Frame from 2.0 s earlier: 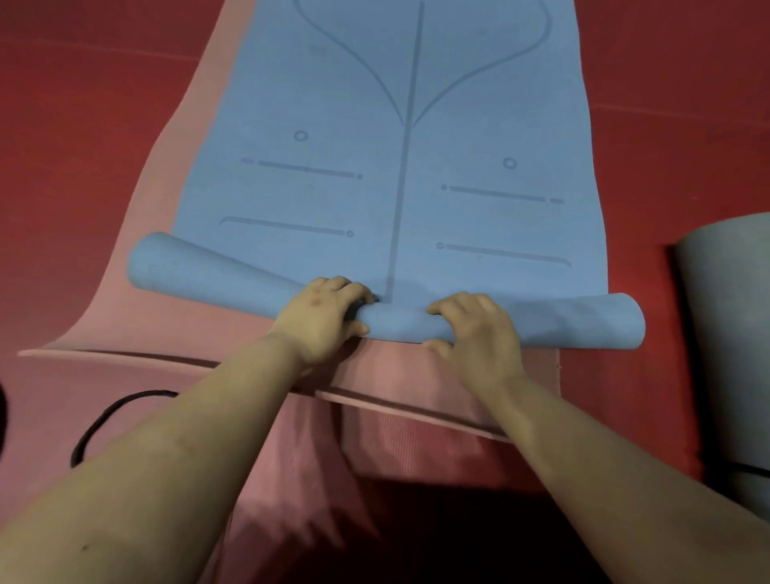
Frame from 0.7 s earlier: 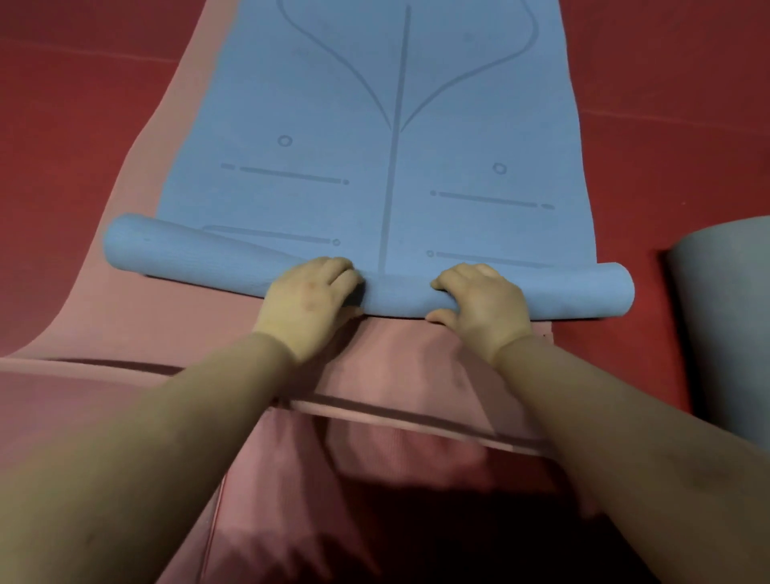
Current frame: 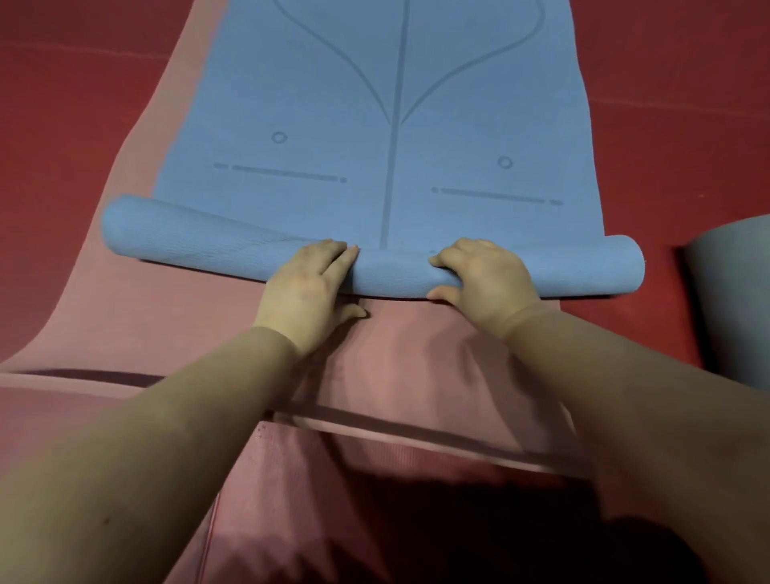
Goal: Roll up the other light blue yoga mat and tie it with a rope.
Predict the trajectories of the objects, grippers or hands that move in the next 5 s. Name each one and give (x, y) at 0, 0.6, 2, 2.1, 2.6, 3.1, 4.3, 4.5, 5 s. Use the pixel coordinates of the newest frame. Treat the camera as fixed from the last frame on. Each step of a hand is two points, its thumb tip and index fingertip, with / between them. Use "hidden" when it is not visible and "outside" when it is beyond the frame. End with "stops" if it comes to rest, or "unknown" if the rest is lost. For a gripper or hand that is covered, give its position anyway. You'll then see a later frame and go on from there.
light blue yoga mat: (387, 181) (400, 181) (416, 356) (417, 356) (415, 341) (416, 317) (419, 226) (421, 199) (426, 153)
left hand: (351, 311)/(341, 258) (371, 302)/(362, 273) (397, 557)/(389, 488) (389, 569)/(387, 506) (397, 530)/(390, 473) (405, 479)/(397, 437) (425, 338)/(408, 304) (422, 321)/(409, 297) (422, 241)/(410, 221)
right hand: (426, 282)/(430, 248) (464, 338)/(473, 299) (476, 581)/(471, 544) (476, 583)/(470, 548) (458, 540)/(467, 497) (442, 482)/(457, 438) (442, 352)/(458, 321) (436, 292)/(447, 264) (444, 260)/(459, 235)

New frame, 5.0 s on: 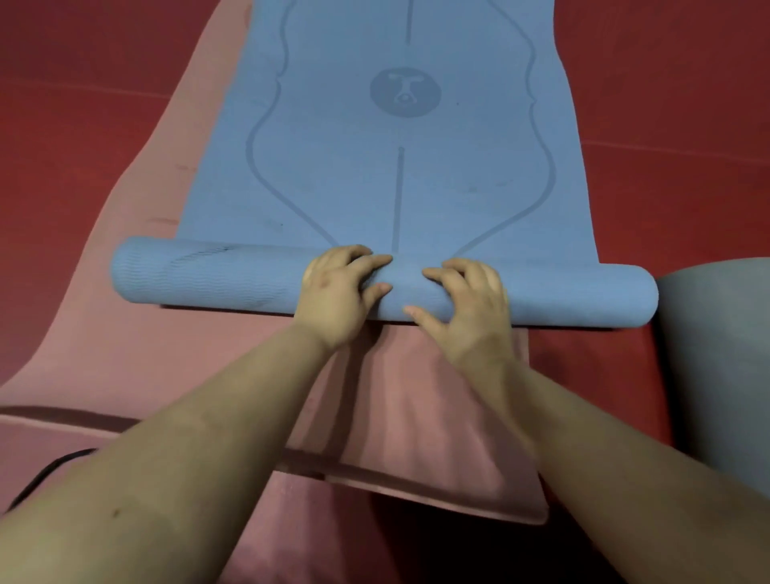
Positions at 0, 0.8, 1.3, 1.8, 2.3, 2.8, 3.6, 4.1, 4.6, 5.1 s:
light blue yoga mat: (395, 199) (396, 174) (400, 302) (395, 292) (395, 266) (391, 233) (389, 217) (385, 238) (382, 366) (370, 417)
left hand: (390, 281)/(382, 260) (397, 259)/(398, 211) (409, 447)/(399, 394) (403, 410)/(393, 380) (409, 353)/(393, 338) (387, 314)/(382, 289) (402, 280)/(393, 229) (393, 340)/(385, 279) outside/(382, 471) outside/(367, 510)
right hand: (410, 299)/(427, 274) (421, 262)/(428, 217) (443, 456)/(431, 402) (423, 462)/(439, 426) (416, 393)/(427, 355) (411, 327)/(432, 282) (416, 287)/(431, 239) (413, 328)/(433, 282) (424, 568)/(443, 471) outside/(424, 564)

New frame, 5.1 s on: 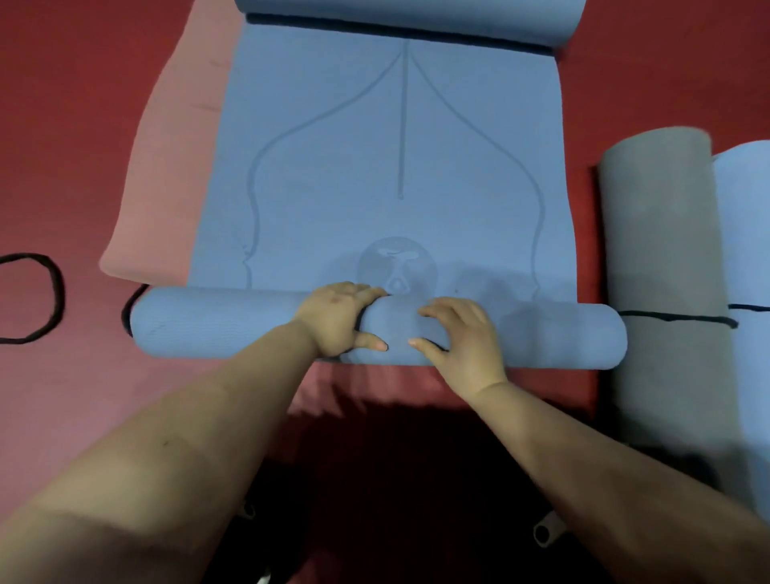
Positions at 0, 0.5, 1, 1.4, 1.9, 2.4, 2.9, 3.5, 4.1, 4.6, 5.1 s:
light blue yoga mat: (391, 217) (393, 214) (399, 159) (401, 118) (403, 96) (403, 79) (403, 69) (406, 95) (383, 256) (377, 257) (381, 248)
left hand: (396, 347)/(386, 293) (393, 315)/(390, 283) (392, 252)/(384, 224) (401, 201)/(393, 175) (400, 179)/(391, 151) (402, 152)/(393, 128) (396, 162)/(390, 93) (382, 180)/(385, 118) (368, 356)/(368, 291) (366, 379)/(367, 309) (371, 331)/(372, 297)
right hand: (410, 334)/(425, 313) (416, 324)/(423, 294) (423, 255)/(428, 230) (423, 201)/(430, 180) (416, 164)/(426, 130) (429, 141)/(447, 114) (429, 141)/(442, 87) (427, 175)/(442, 123) (424, 361)/(441, 296) (408, 365)/(427, 321) (416, 325)/(424, 304)

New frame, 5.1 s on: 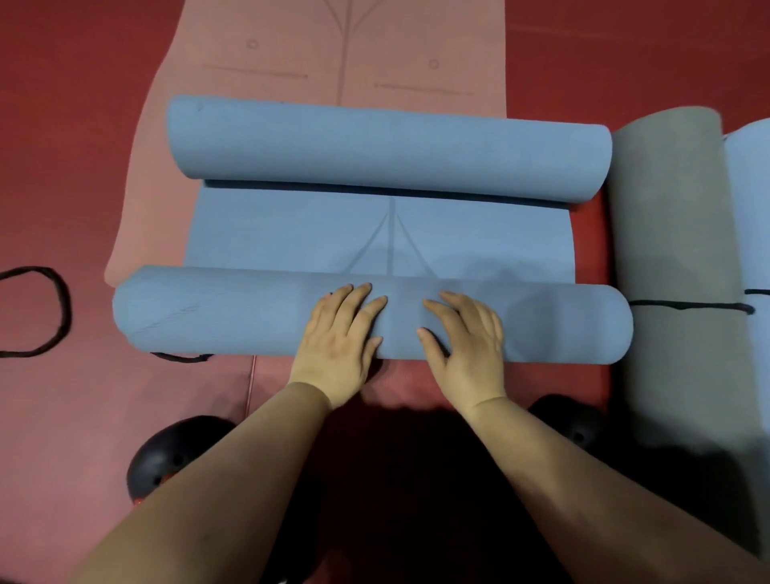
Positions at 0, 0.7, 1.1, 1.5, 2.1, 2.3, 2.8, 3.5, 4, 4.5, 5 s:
light blue yoga mat: (383, 247) (385, 215) (385, 198) (385, 199) (377, 172) (377, 162) (381, 145) (386, 124) (383, 130) (388, 202) (386, 246)
left hand: (376, 332)/(375, 297) (385, 273)/(378, 251) (386, 242)/(376, 220) (390, 231)/(380, 217) (400, 191)/(389, 190) (402, 154)/(383, 122) (392, 117)/(376, 88) (411, 142)/(381, 122) (389, 187)/(395, 119) (371, 273)/(378, 195) (409, 293)/(392, 247)
right hand: (421, 324)/(428, 302) (421, 237)/(426, 226) (412, 238)/(428, 205) (408, 241)/(426, 206) (416, 133)/(427, 113) (420, 122)/(432, 102) (416, 139)/(417, 136) (410, 131)/(429, 119) (421, 184)/(423, 116) (428, 267)/(432, 196) (415, 255)/(427, 245)

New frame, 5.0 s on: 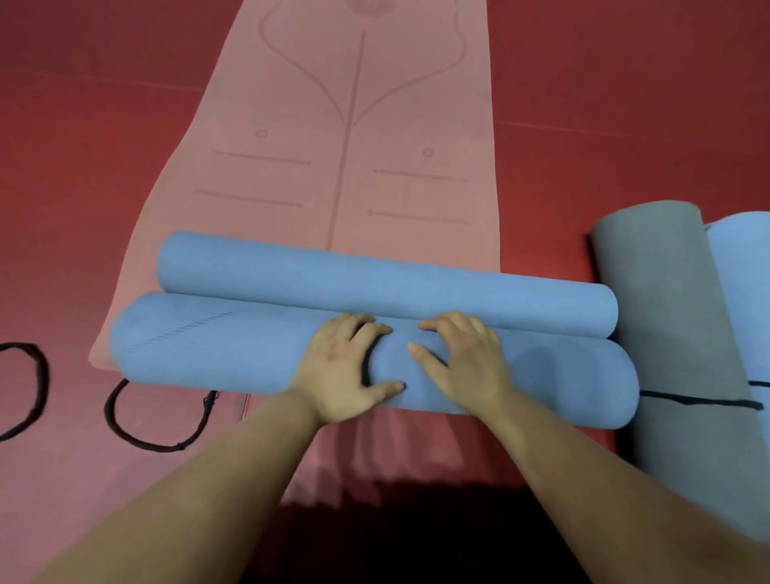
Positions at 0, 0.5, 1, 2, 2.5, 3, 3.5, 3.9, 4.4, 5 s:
light blue yoga mat: (379, 335) (382, 301) (386, 288) (385, 241) (399, 216) (402, 186) (404, 171) (405, 184) (392, 319) (356, 454)
left hand: (402, 387)/(385, 334) (399, 280)/(381, 241) (395, 282)/(380, 242) (402, 234)/(391, 203) (400, 209)/(391, 169) (406, 181)/(399, 146) (416, 194)/(409, 129) (397, 215)/(402, 146) (379, 366)/(370, 272) (370, 500)/(363, 390)
right hand: (409, 346)/(422, 332) (422, 268)/(431, 238) (411, 285)/(417, 275) (413, 247)/(427, 217) (414, 205)/(423, 180) (415, 193)/(428, 152) (429, 209)/(430, 135) (428, 218)/(425, 153) (422, 366)/(408, 280) (411, 506)/(401, 406)

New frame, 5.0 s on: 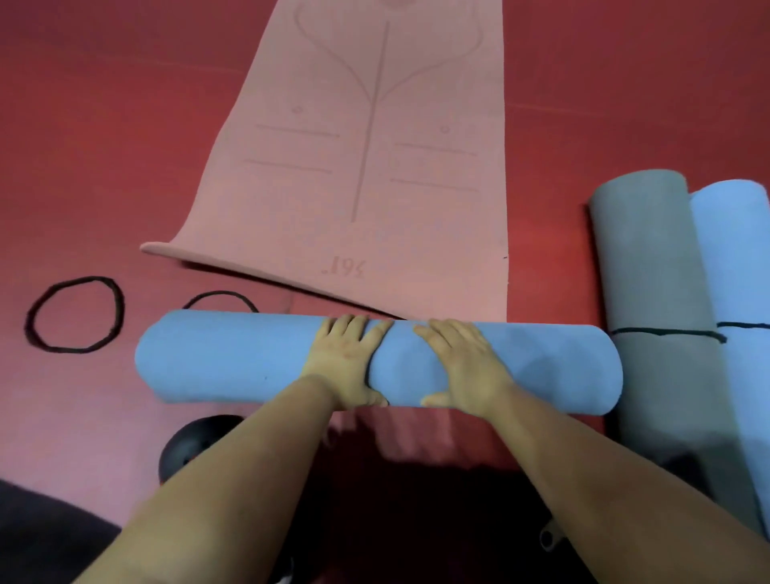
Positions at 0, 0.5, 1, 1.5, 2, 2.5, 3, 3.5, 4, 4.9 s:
light blue yoga mat: (381, 361) (379, 344) (376, 309) (375, 275) (378, 261) (366, 233) outside (437, 174) (367, 138) hidden
left hand: (392, 396)/(387, 312) (379, 349)/(376, 320) (388, 311)/(375, 285) (377, 269)/(360, 234) (362, 241)/(369, 273) (370, 223)/(356, 251) (541, 161)/(310, 116) (455, 358)/(324, 189) unknown
right hand: (425, 403)/(418, 326) (410, 341)/(420, 315) (401, 295)/(411, 284) (393, 277)/(405, 248) (390, 248)/(395, 218) (397, 239)/(417, 214) (448, 51)/outside (417, 335)/(533, 107) (347, 375)/(465, 128) unknown

